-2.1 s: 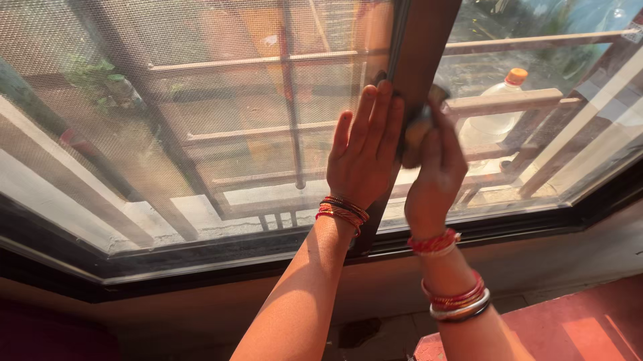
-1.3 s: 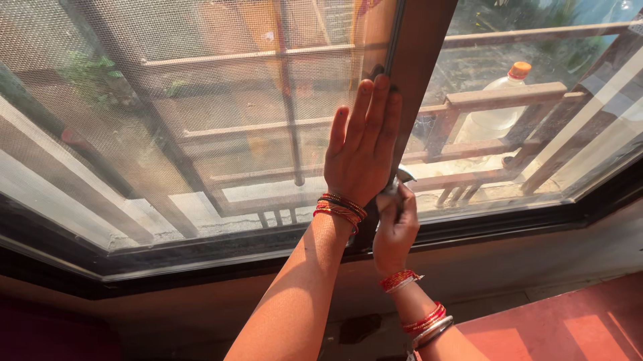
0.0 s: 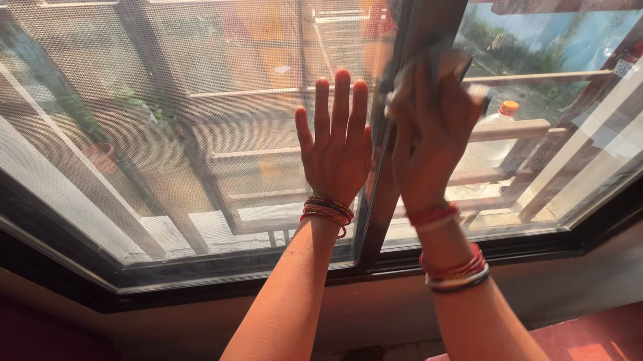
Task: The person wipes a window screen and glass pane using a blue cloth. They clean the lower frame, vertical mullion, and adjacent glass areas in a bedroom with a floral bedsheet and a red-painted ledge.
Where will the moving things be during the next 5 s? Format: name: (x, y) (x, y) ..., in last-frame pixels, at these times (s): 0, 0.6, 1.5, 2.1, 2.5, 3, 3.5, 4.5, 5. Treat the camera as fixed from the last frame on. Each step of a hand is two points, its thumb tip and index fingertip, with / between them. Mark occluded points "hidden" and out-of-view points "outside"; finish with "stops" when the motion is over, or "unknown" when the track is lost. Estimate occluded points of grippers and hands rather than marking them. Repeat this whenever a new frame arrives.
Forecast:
blue and white cleaning cloth: (432, 80) (438, 54) (412, 72) (428, 54) outside outside (448, 51) (443, 9) (431, 27)
left hand: (362, 120)/(358, 79) (355, 126)/(362, 85) (351, 132)/(359, 90) (353, 131)/(361, 91) (356, 128)/(361, 89) (353, 135)/(358, 97) (386, 106)/(376, 56) (359, 103)/(366, 60) (384, 110)/(364, 65)
right hand: (400, 111)/(421, 69) (399, 88)/(424, 43) (374, 100)/(404, 61) (391, 80)/(445, 47) (403, 43)/outside (416, 28)/outside (410, 66)/(485, 24) (411, 29)/outside (404, 39)/(491, 1)

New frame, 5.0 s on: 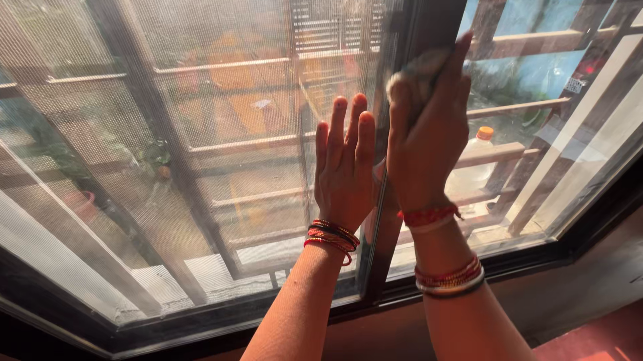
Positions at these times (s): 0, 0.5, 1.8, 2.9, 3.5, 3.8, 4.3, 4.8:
blue and white cleaning cloth: (420, 76) (405, 179) (412, 204) (400, 273) (416, 262) (415, 264) (422, 266) (430, 261)
left hand: (383, 150)/(363, 114) (361, 150)/(366, 113) (381, 209)/(386, 181) (374, 196)/(390, 175) (372, 198)/(387, 173) (370, 197)/(387, 171) (384, 192)/(382, 167) (432, 260)/(437, 235)
right hand: (396, 88)/(470, 52) (381, 181)/(433, 153) (376, 220)/(419, 200) (399, 284)/(402, 268) (413, 265)/(423, 260) (406, 267)/(430, 254) (418, 277)/(423, 258) (423, 278)/(422, 260)

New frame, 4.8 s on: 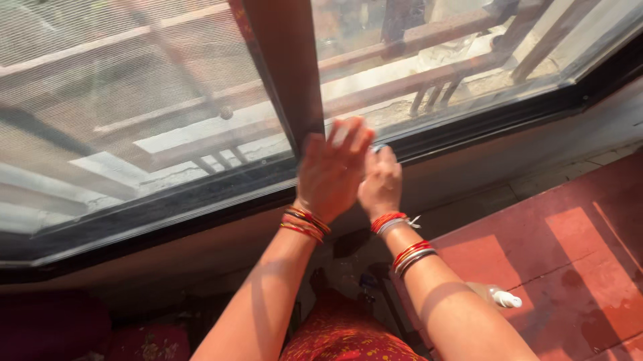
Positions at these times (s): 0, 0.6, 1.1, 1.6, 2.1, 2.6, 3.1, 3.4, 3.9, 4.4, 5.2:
blue and white cleaning cloth: (378, 149) (395, 153) (371, 156) (388, 152) (392, 153) (388, 155) (400, 151) (429, 144) (422, 147) (394, 157) (399, 155)
left hand: (364, 156)/(372, 122) (356, 169)/(365, 136) (360, 166)/(358, 132) (364, 169)/(363, 140) (363, 160)/(362, 155) (362, 158)/(361, 158) (362, 159)/(361, 159) (361, 159)/(362, 161) (363, 159)/(363, 160) (362, 158)/(362, 159) (366, 164)/(367, 161)
right hand: (368, 170)/(367, 150) (387, 154)/(402, 144) (361, 166)/(366, 153) (380, 164)/(394, 150) (388, 163)/(397, 147) (381, 166)/(390, 151) (395, 159)/(406, 146) (427, 147)/(440, 136) (421, 153)/(432, 139) (391, 163)/(401, 149) (396, 160)/(408, 147)

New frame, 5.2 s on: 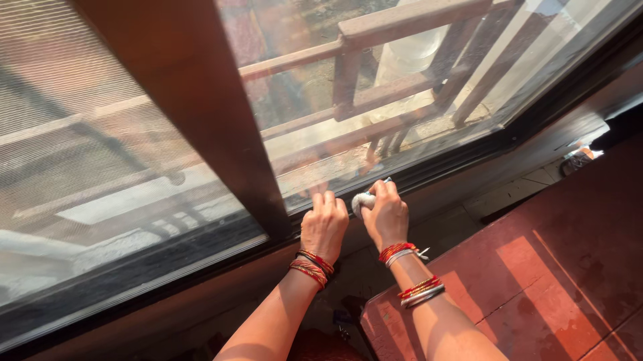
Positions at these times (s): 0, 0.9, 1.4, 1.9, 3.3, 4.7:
blue and white cleaning cloth: (366, 201) (422, 182) (411, 185) (403, 191) (426, 179) (428, 178)
left hand: (333, 213)/(334, 210) (362, 198)/(367, 191) (372, 191)/(374, 186) (377, 190)/(377, 189) (377, 191)/(379, 186) (395, 195)/(411, 165)
right hand: (363, 205)/(373, 192) (421, 183)/(429, 172) (410, 190)/(419, 174) (402, 200)/(412, 182) (425, 181)/(436, 168) (417, 202)/(428, 175)

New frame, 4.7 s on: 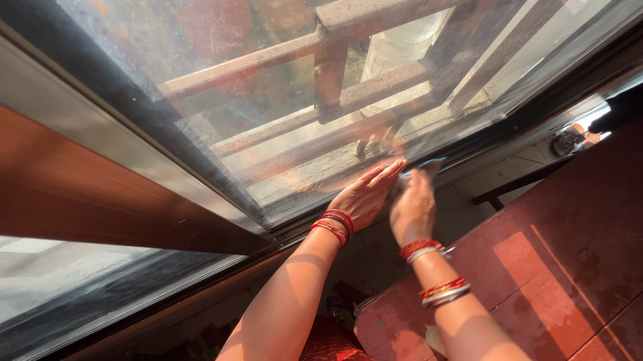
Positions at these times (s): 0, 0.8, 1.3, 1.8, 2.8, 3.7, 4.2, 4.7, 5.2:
blue and white cleaning cloth: (416, 174) (446, 158) (416, 177) (427, 172) (461, 156) (474, 148) (486, 141) (477, 132) (490, 132)
left hand: (381, 195)/(399, 164) (389, 197)/(403, 163) (384, 196)/(400, 166) (391, 199)/(407, 167) (411, 184)/(435, 156) (413, 180)/(435, 152) (416, 179)/(436, 152) (420, 180)/(441, 151) (397, 195)/(416, 165)
right hand: (404, 200)/(416, 171) (440, 168)/(469, 144) (404, 195)/(429, 162) (418, 182)/(447, 160) (458, 157)/(487, 141) (473, 150)/(499, 136) (490, 142)/(504, 131) (467, 136)/(472, 126) (497, 139)/(512, 132)

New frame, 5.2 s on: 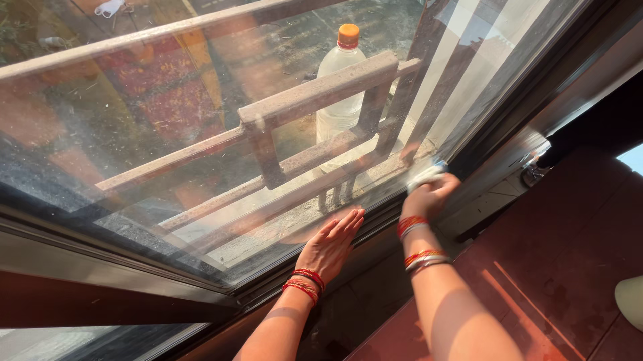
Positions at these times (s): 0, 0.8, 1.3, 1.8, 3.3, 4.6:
blue and white cleaning cloth: (428, 175) (424, 169) (409, 184) (349, 191) (325, 170) (378, 162)
left hand: (351, 244)/(362, 214) (358, 238)/(364, 208) (362, 209)/(379, 177) (283, 197)/(296, 159) (294, 201)/(303, 168) (283, 203)/(301, 169)
right hand: (435, 181)/(446, 174) (419, 169)/(437, 157) (401, 180)/(421, 160) (344, 201)/(366, 179) (304, 196)/(325, 159) (371, 165)/(406, 145)

